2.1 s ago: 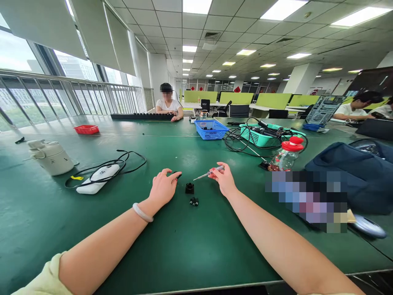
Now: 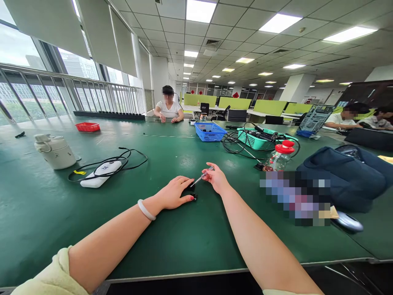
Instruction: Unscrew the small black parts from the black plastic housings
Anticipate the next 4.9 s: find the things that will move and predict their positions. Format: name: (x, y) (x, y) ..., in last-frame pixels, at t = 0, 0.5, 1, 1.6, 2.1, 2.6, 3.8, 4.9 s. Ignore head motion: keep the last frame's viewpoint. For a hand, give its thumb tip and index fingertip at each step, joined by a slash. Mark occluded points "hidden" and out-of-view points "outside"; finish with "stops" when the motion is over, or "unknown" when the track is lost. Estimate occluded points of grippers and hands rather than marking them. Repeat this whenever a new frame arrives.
left hand: (194, 197)/(196, 180) (194, 198)/(195, 180) (194, 198)/(195, 180) (194, 198)/(195, 180) (194, 198)/(194, 180) (193, 198)/(195, 180) (199, 196)/(198, 180) (200, 198)/(194, 189)

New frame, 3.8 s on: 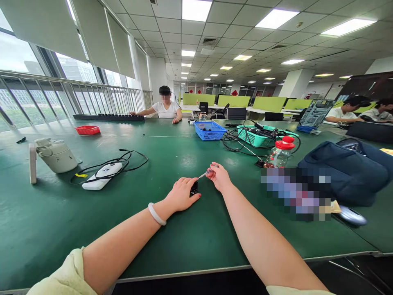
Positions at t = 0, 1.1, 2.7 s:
black plastic housing: (194, 188) (191, 190) (188, 198)
left hand: (199, 195)/(198, 180) (201, 197)/(194, 189) (184, 200)/(194, 196)

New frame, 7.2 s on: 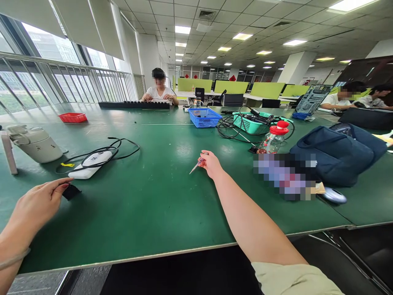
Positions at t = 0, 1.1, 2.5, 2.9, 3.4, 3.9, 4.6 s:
small silver screwdriver: (196, 166) (196, 166) (197, 166) (196, 166) (196, 166) (198, 162) (204, 159)
black plastic housing: (71, 193) (69, 190) (73, 192) (73, 191) (75, 192) (128, 183) (187, 173)
left hand: (64, 182)/(70, 180) (73, 186)/(70, 183) (66, 184)/(66, 174) (76, 182)/(76, 175) (82, 184)/(78, 178) unknown
right hand: (201, 155)/(202, 152) (200, 155)/(201, 152) (200, 155)/(201, 152) (200, 155)/(201, 152) (200, 155)/(200, 152) (199, 151)/(202, 153) (211, 139)/(206, 153)

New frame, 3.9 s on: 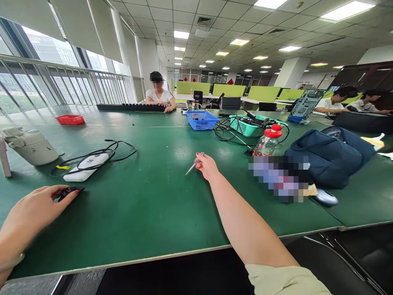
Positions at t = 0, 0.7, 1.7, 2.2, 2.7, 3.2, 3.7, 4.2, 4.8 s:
black plastic housing: (124, 186) (183, 175) stops
right hand: (195, 153)/(198, 156) (207, 142)/(202, 156) (194, 145)/(194, 163) (200, 141)/(198, 160) (201, 143)/(199, 160) (202, 148)/(200, 160) (202, 147)/(200, 160) (201, 146)/(201, 160) (200, 150)/(201, 160)

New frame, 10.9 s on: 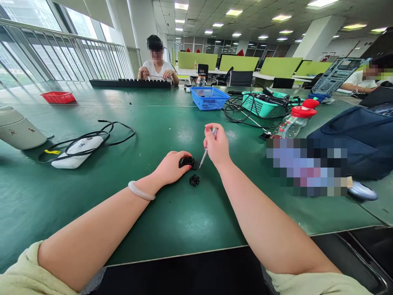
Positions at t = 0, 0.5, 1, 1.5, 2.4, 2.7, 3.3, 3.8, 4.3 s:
small silver screwdriver: (207, 150) (196, 146) (196, 141) (201, 144) (204, 144) (202, 144) (190, 147) (190, 144) (184, 148)
right hand: (205, 126)/(206, 129) (188, 139)/(189, 135) (192, 136)/(191, 127) (196, 134)/(200, 131) (204, 132)/(204, 127) (198, 135)/(201, 129) (189, 143)/(183, 138) (190, 141)/(185, 134) (185, 146)/(173, 140)

